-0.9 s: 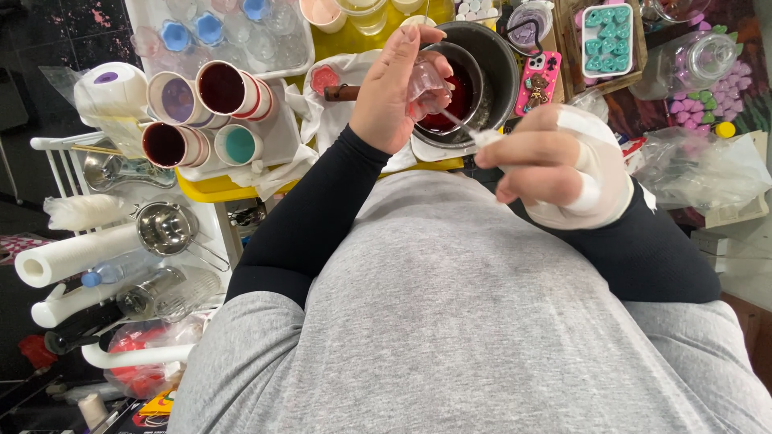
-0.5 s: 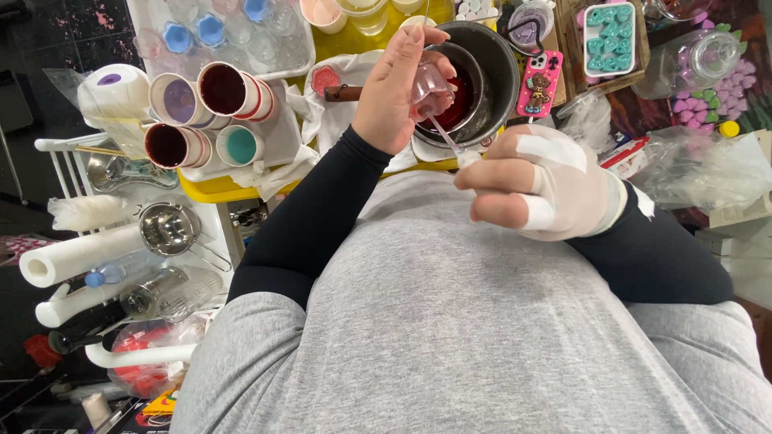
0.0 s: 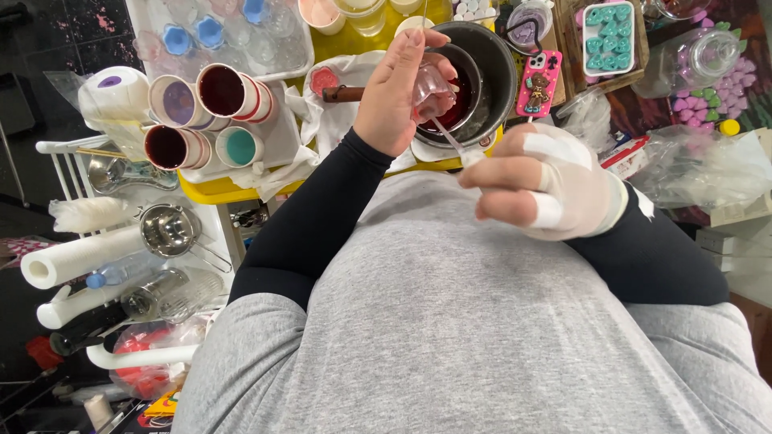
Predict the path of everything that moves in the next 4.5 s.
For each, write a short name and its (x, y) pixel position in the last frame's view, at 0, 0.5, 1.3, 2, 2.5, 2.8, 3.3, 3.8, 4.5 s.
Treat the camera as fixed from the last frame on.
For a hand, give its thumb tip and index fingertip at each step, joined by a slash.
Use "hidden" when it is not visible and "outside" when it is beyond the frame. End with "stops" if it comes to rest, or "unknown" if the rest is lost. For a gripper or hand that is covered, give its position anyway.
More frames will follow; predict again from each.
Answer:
small clear plastic cup: (431, 93) (431, 84) (410, 68) (393, 78) (373, 88) stops
metal spoon with white wrapped handle: (467, 154) (480, 114) (494, 115) (511, 100) (496, 95) (500, 90) (503, 82) (497, 76) (504, 73)
left hand: (411, 36)/(440, 44) (402, 40)/(431, 42) (376, 31)/outside (354, 46)/(363, 11) (335, 63)/(348, 33) (337, 62)/(350, 32) (341, 59)/(353, 32) stops
right hand: (469, 207)/(487, 199) (490, 138)/(514, 139) (524, 145)/(550, 129) (532, 99)/(543, 97) (513, 99)/(520, 88) (526, 89)/(538, 69) (529, 84)/(543, 62) (520, 71)/(532, 47) (530, 71)/(541, 50)

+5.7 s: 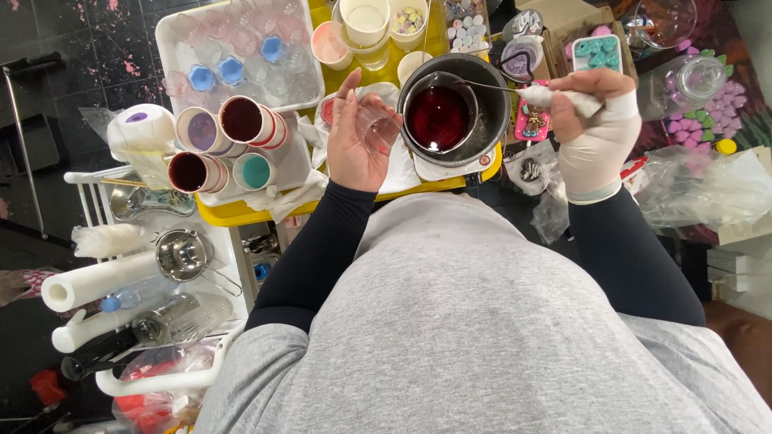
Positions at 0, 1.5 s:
metal spoon with white wrapped handle: (528, 93) (545, 103)
right hand: (557, 95)/(578, 85) (574, 89)/(594, 83)

